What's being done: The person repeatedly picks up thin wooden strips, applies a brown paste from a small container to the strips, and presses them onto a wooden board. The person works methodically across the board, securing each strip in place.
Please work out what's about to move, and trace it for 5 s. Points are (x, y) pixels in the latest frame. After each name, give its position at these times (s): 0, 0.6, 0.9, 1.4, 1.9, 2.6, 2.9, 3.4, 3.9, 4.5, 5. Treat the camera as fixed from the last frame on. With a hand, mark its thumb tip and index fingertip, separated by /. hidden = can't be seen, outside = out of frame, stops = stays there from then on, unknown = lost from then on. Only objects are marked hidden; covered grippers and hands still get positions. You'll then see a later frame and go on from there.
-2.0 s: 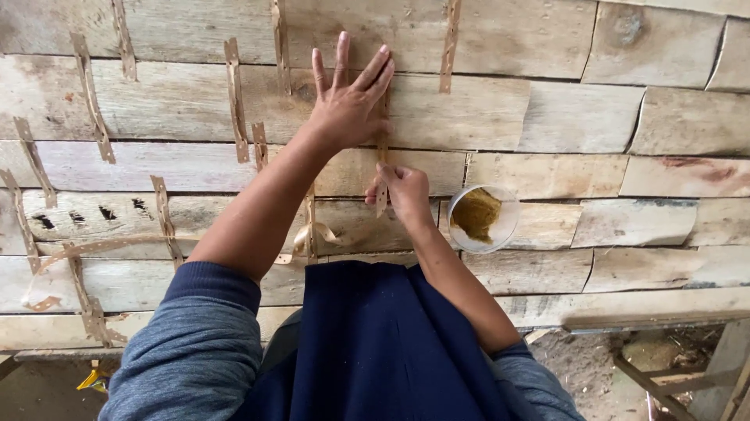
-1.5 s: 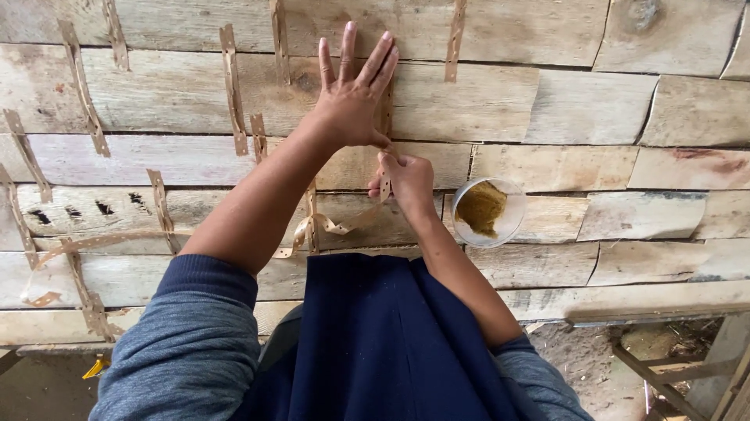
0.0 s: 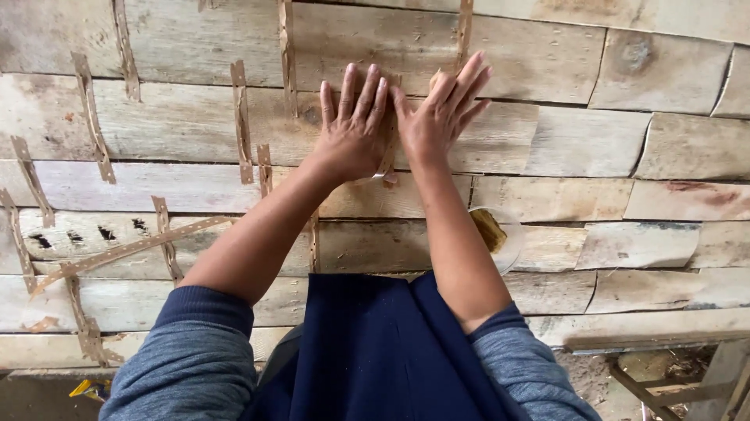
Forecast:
long perforated brown tape strip: (205, 225) (318, 221) (322, 224) (324, 238) (280, 281) (448, 296) (446, 283) (332, 305) (391, 320) outside (218, 386)
left hand: (388, 128)/(385, 80) (400, 181)/(390, 82) (404, 191)/(394, 87) (402, 183)/(398, 92) (420, 209)/(435, 195) (434, 306)/(427, 317) (448, 300)/(438, 316) (459, 279)/(454, 288) (384, 372)/(383, 377) outside/(339, 409) (263, 413)/(270, 375)
right hand: (389, 83)/(436, 78) (398, 117)/(439, 83) (390, 154)/(430, 116) (432, 166)/(425, 156) (407, 239)/(423, 224) (566, 254)/(568, 243) (584, 231)/(576, 233) (461, 282)/(464, 259) (462, 281)/(467, 255) (345, 365)/(334, 346) (307, 358)/(307, 343)

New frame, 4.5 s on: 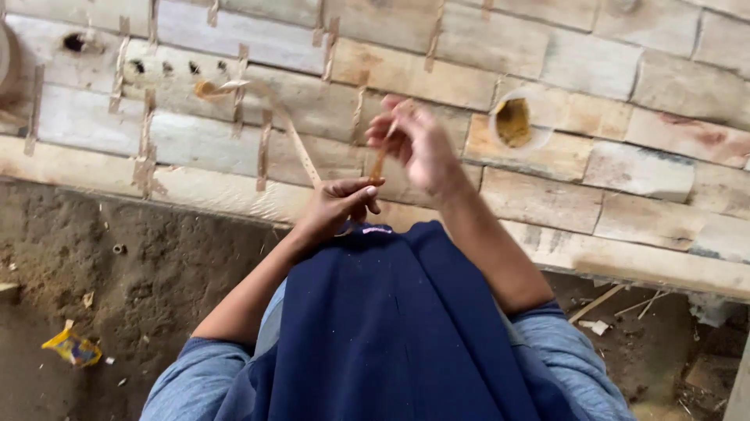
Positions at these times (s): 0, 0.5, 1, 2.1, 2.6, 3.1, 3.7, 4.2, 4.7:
long perforated brown tape strip: (311, 170) (273, 161) (280, 156) (308, 240) (315, 235) (313, 233) (277, 170) (277, 168) (279, 163)
left hand: (375, 190)/(379, 181) (304, 197)/(314, 177) (347, 162)/(346, 143) (365, 144)/(363, 138) (367, 137)/(365, 132) (357, 115)/(364, 115) (367, 169)/(372, 143) (364, 186)/(372, 144) (360, 210)/(371, 145)
right hand: (397, 109)/(389, 102) (359, 130)/(357, 135) (344, 193)/(366, 172) (352, 207)/(353, 208) (354, 200)/(354, 203) (352, 196)/(353, 210) (352, 197)/(352, 204) (360, 197)/(362, 215) (359, 211)/(358, 218)

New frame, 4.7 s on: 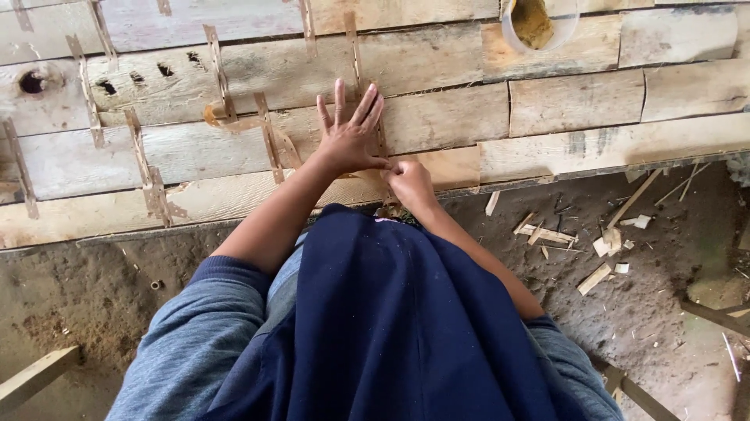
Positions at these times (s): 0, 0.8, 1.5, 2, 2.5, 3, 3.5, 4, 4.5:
long perforated brown tape strip: (289, 150) (379, 152) (374, 143) (376, 147) (385, 174) (370, 183) (420, 156) (530, 90) (611, 59)
left hand: (388, 173)/(380, 99) (370, 158)/(369, 93) (384, 165)/(367, 95) (383, 146)/(363, 94) (383, 168)/(373, 95) (384, 117)/(376, 79) (434, 108)/(428, 71) (504, 119)/(507, 109) (514, 128)/(491, 61)
right hand: (387, 175)/(387, 183) (411, 115)/(435, 110) (369, 88)/(406, 67) (375, 109)/(404, 78) (381, 146)/(408, 110) (397, 169)/(421, 163) (487, 139)/(490, 133) (622, 29)/(628, 21) outside

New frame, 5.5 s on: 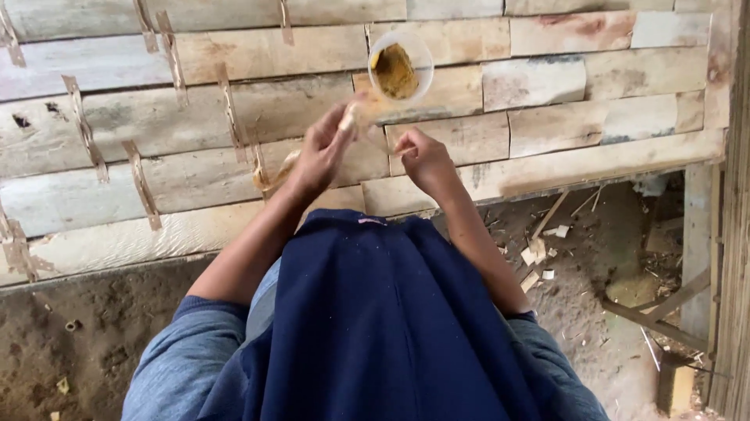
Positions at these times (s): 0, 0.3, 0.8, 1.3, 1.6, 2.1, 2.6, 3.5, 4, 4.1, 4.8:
long perforated brown tape strip: (357, 117) (374, 113) (433, 108) (413, 115) (440, 128) (455, 115) (465, 118) (514, 123) (451, 124) (451, 124) (432, 116)
clear plastic tub with brown paste: (401, 67) (401, 67) (401, 67) (399, 70) (440, 107) (443, 121) stops
left hand: (352, 120)/(364, 95) (307, 143)/(323, 100) (432, 135)/(429, 138) (413, 144)/(409, 139) (421, 157)/(421, 150) (396, 138)/(401, 135) (424, 146)/(421, 136) (480, 145)/(467, 155) (433, 139)/(431, 148) (435, 138)/(433, 146) (409, 81)/(412, 99)
right hand: (404, 151)/(395, 148) (467, 128)/(471, 98) (481, 74)/(484, 40) (440, 58)/(451, 33) (483, 100)/(499, 72) (542, 95)/(559, 75) (546, 90)/(559, 76) (631, 50)/(662, 33) (551, 76)/(579, 64) (542, 85)/(572, 67) (437, 151)/(439, 123)

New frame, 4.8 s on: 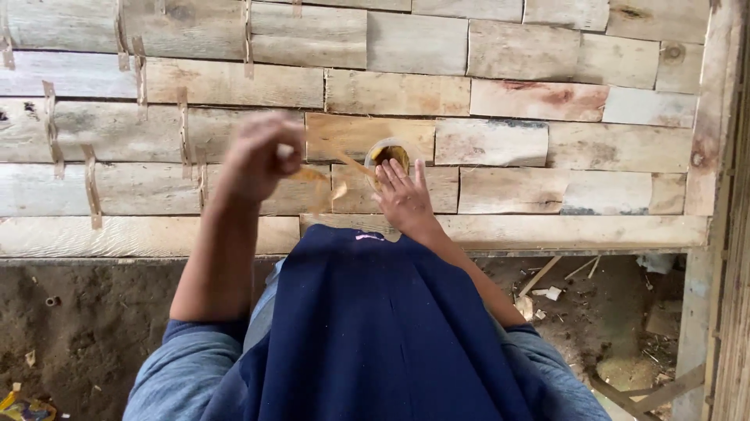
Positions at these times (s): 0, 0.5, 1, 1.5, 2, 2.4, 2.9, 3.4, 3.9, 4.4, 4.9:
long perforated brown tape strip: (349, 163) (383, 109) (433, 3) (412, 16) (404, 25) (404, 18) (403, 24) (402, 32) (404, 32) (403, 51) (405, 57)
left hand: (291, 129)/(297, 147) (378, 124)/(382, 115) outside/(419, 3) outside outside outside outside outside outside (413, 4)/outside (412, 15)/outside
right hand: (372, 195)/(378, 168) (395, 59)/(375, 62) (438, 0)/(428, 13) (414, 11)/(410, 19) (407, 3)/(405, 9) (405, 2)/(404, 12) (405, 1)/(404, 12) (403, 7)/(400, 13) (406, 7)/(401, 11) (407, 0)/(400, 7) (404, 1)/(401, 11)

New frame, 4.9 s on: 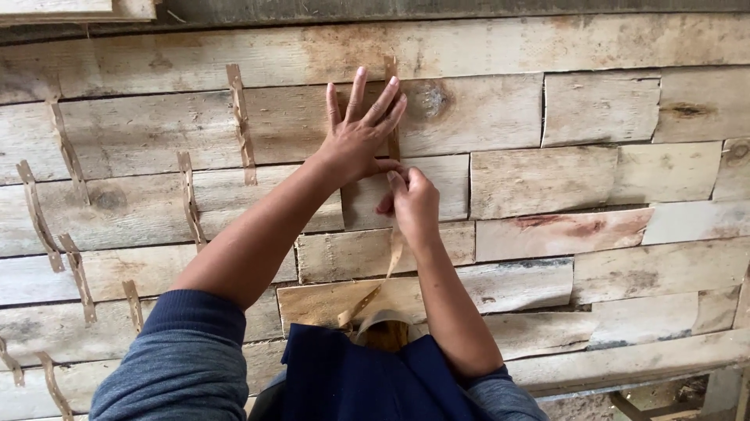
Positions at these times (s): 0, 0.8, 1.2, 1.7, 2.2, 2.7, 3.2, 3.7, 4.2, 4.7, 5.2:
long perforated brown tape strip: (396, 240) (378, 228) (369, 224) (370, 218) (350, 215) (347, 221) (411, 310) outside (410, 385) (453, 418) (342, 405)
left hand: (402, 173)/(406, 97) (405, 166)/(383, 79) (402, 166)/(383, 77) (403, 159)/(384, 78) (403, 171)/(389, 79) (412, 170)/(398, 79) (445, 261)/(443, 213) outside (351, 371)/(344, 364) (341, 364)/(341, 361) outside
right hand: (389, 172)/(386, 181) (387, 120)/(458, 81) (385, 84)/(457, 44) (397, 45)/(465, 20) (394, 128)/(451, 59) (433, 166)/(442, 118) (435, 268)/(444, 258) outside (473, 368)/(480, 362) (359, 385)/(374, 352) (363, 394)/(385, 362)

